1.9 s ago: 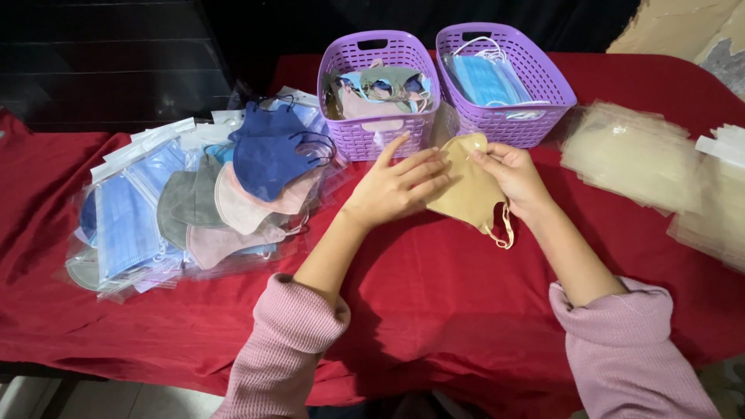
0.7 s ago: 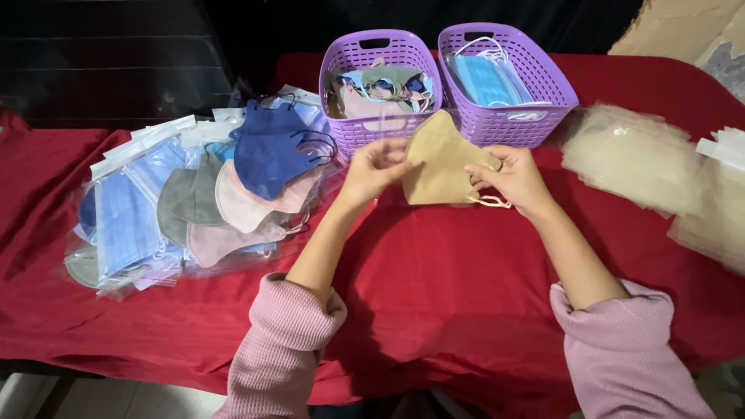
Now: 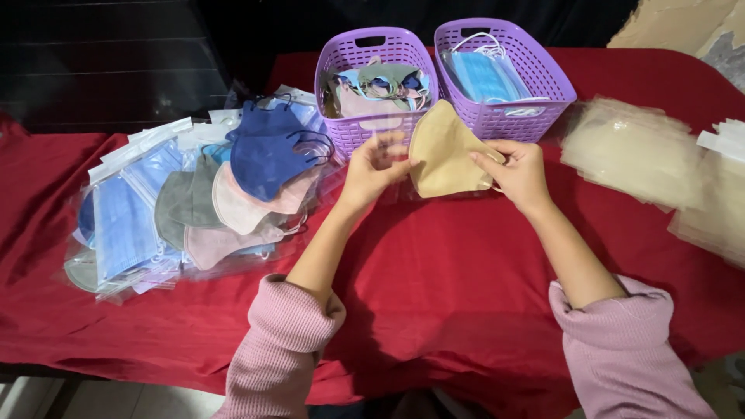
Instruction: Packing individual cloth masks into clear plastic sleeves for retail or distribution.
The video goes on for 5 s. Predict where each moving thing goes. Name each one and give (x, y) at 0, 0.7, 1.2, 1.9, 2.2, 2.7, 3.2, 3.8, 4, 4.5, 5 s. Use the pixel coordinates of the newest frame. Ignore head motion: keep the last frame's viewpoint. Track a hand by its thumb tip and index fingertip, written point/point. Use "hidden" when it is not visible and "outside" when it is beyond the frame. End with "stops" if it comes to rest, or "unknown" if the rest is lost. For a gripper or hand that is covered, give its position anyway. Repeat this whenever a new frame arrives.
tan cloth mask in clear sleeve: (447, 154) (448, 155) (443, 157) (440, 163) (438, 162) (433, 171) (415, 158) (262, 123) (255, 135) stops
left hand: (419, 164)/(406, 135) (422, 165)/(409, 137) (416, 157)/(414, 143) (418, 159)/(411, 137) (422, 168)/(414, 142) (421, 164)/(420, 150) (395, 148)/(388, 137) (241, 128)/(220, 135) (262, 123)/(212, 114) (336, 157)/(311, 125) (351, 148)/(347, 112)
right hand: (469, 160)/(474, 149) (466, 162)/(473, 146) (468, 161)/(473, 149) (466, 164)/(470, 155) (461, 165)/(466, 154) (456, 174)/(461, 159) (458, 166)/(456, 151) (535, 112)/(533, 107) (552, 118)/(552, 111) (577, 160)/(589, 158) (590, 151)/(581, 152)

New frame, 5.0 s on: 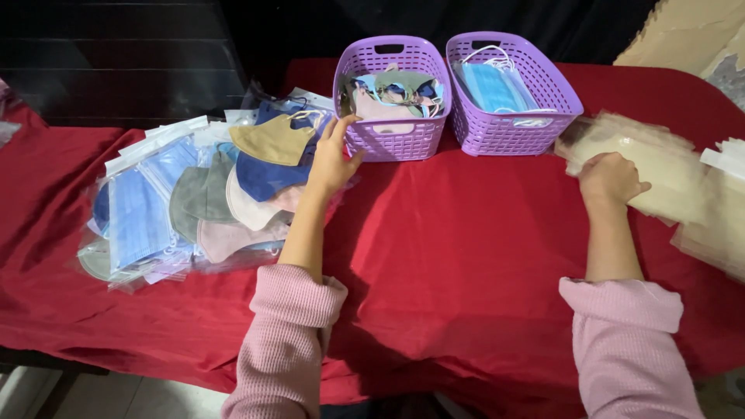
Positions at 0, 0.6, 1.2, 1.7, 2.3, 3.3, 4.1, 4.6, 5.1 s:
pink cloth mask: hidden hidden hidden (387, 108) (387, 108) (389, 112) (432, 82) (471, 124) (476, 127)
clear plastic sleeve: (605, 149) (595, 123) (461, 145) (423, 188) (426, 171) (426, 177) stops
left hand: (361, 154)/(360, 119) (371, 152)/(362, 125) (389, 148)/(376, 120) (418, 156)/(413, 160) (410, 155)/(410, 146) (408, 162)/(407, 151) (407, 157)/(406, 147) (411, 158)/(409, 148) (417, 160)/(414, 149)
right hand: (595, 167)/(586, 167) (598, 129)/(598, 129) (458, 180)/(460, 177) (428, 221)/(429, 220) (496, 136)/(501, 123) (410, 126)/(415, 125) (457, 80)/(470, 61) (496, 106)/(515, 91) (503, 143)/(510, 122)

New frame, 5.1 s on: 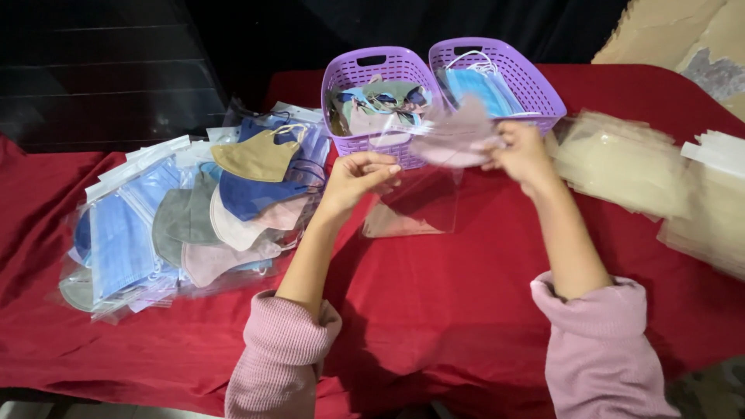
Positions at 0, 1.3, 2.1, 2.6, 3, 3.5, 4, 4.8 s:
pink cloth mask: (454, 135) (420, 167) (420, 168) (419, 163) (416, 172) (420, 180) (420, 152) (418, 161)
clear plastic sleeve: (412, 186) (413, 187) (414, 186) (414, 187) (412, 190) (411, 191) (418, 157) (424, 165)
left hand: (396, 171)/(394, 160) (405, 178)/(401, 167) (406, 179)/(405, 167) (404, 175)/(402, 171) (405, 180)/(403, 176) (406, 185)/(403, 171) (370, 143)/(338, 126) (398, 168)/(384, 140)
right hand: (482, 149)/(488, 128) (465, 149)/(454, 149) (459, 157)/(446, 156) (460, 150)/(452, 146) (448, 158)/(444, 155) (439, 171)/(442, 167) (451, 141)/(453, 142) (437, 160)/(457, 145)

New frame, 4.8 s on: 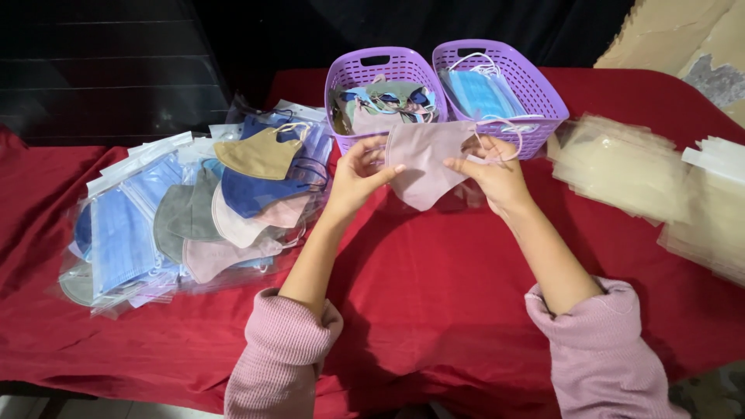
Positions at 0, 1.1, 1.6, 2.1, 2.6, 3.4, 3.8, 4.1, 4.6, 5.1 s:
pink cloth mask: (424, 161) (417, 159) (414, 160) (409, 159) (410, 155) (282, 111) (240, 146) (279, 152) stops
clear plastic sleeve: (428, 165) (424, 162) (422, 163) (417, 163) (419, 162) (283, 111) (242, 146) (279, 151) stops
clear plastic sleeve: hidden hidden hidden hidden hidden hidden hidden hidden (610, 154) (609, 109)
left hand: (402, 168)/(389, 139) (412, 171)/(402, 154) (414, 175)/(402, 156) (408, 170)/(398, 151) (408, 165)/(398, 144) (283, 138)/(272, 145) (251, 152)/(234, 154) (270, 152)/(206, 141) (344, 166)/(304, 149) (340, 133)/(356, 152)
right hand: (442, 160)/(461, 146) (444, 162)/(455, 153) (434, 178)/(450, 160) (442, 168)/(454, 152) (449, 162)/(458, 139) (531, 106)/(490, 109) (528, 107)/(499, 112) (589, 120)/(583, 115) (595, 170)/(606, 171) (585, 122)/(578, 115)

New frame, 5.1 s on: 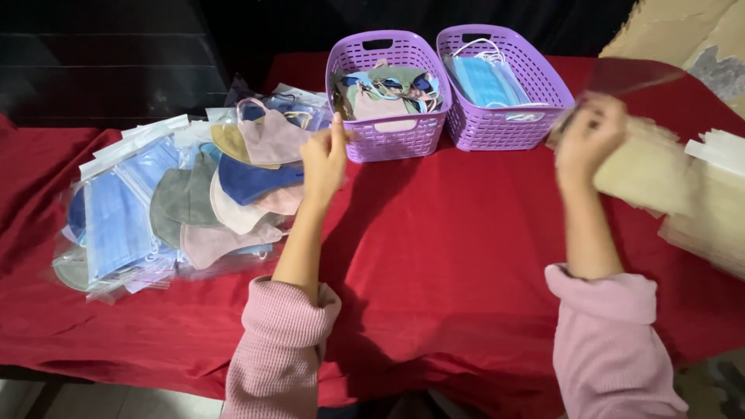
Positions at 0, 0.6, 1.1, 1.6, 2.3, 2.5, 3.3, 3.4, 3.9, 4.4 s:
sage green cloth mask: (395, 76) (395, 76) (395, 76) (403, 76) (411, 80) (413, 85) (424, 118) (422, 116) (469, 112) (520, 102)
clear plastic sleeve: (617, 99) (407, 169) (455, 114) (485, 95) (487, 97) (483, 93) (428, 206) (431, 208) (419, 159) (409, 132)
left hand: (343, 118)/(359, 138) (391, 153)/(390, 142) (387, 133)/(383, 119) (409, 87)/(400, 94) (410, 56)/(404, 67) (414, 43)/(426, 48) (423, 189)/(437, 171) (424, 193)/(437, 175) (411, 137)/(414, 140) (406, 133)/(407, 131)
right hand: (592, 111)/(585, 104) (427, 189)/(436, 180) (461, 139)/(480, 107) (482, 129)/(498, 104) (484, 128)/(498, 106) (483, 129)/(496, 106) (520, 121)/(448, 121) (515, 121)/(446, 127) (486, 132)/(497, 122) (541, 97)/(553, 91)

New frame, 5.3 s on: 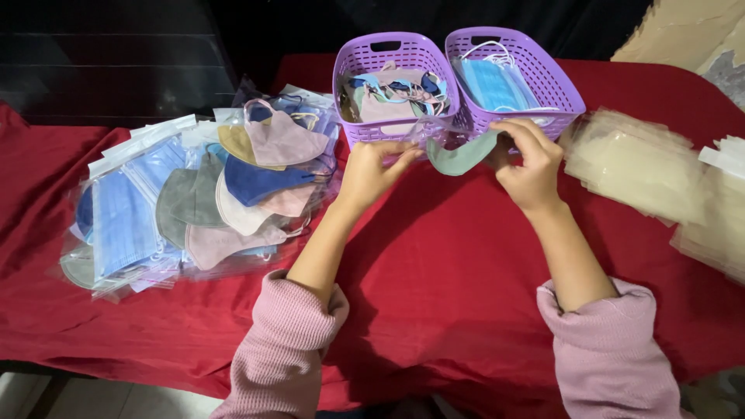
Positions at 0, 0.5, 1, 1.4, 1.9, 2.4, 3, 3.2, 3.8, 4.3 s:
sage green cloth mask: (463, 152) (482, 135) (450, 148) (434, 164) (423, 174) (430, 167) (439, 161) stops
clear plastic sleeve: (436, 137) (443, 147) (438, 152) (431, 164) (423, 174) (433, 170) stops
left hand: (419, 155)/(419, 150) (420, 162)/(418, 157) (430, 168)/(433, 149) (429, 178)/(435, 159) (429, 182)/(437, 167) (407, 133)/(363, 99) (410, 146)/(405, 128) (412, 154)/(407, 133) (413, 150)/(412, 131) (425, 163)/(422, 142)
right hand: (502, 131)/(490, 124) (510, 128)/(506, 115) (480, 148)/(462, 144) (458, 160)/(444, 160) (436, 175)/(430, 172) (458, 152)/(455, 142) (453, 159)/(462, 142) (456, 155)/(465, 140) (461, 154)/(465, 144) (458, 158)/(462, 159)

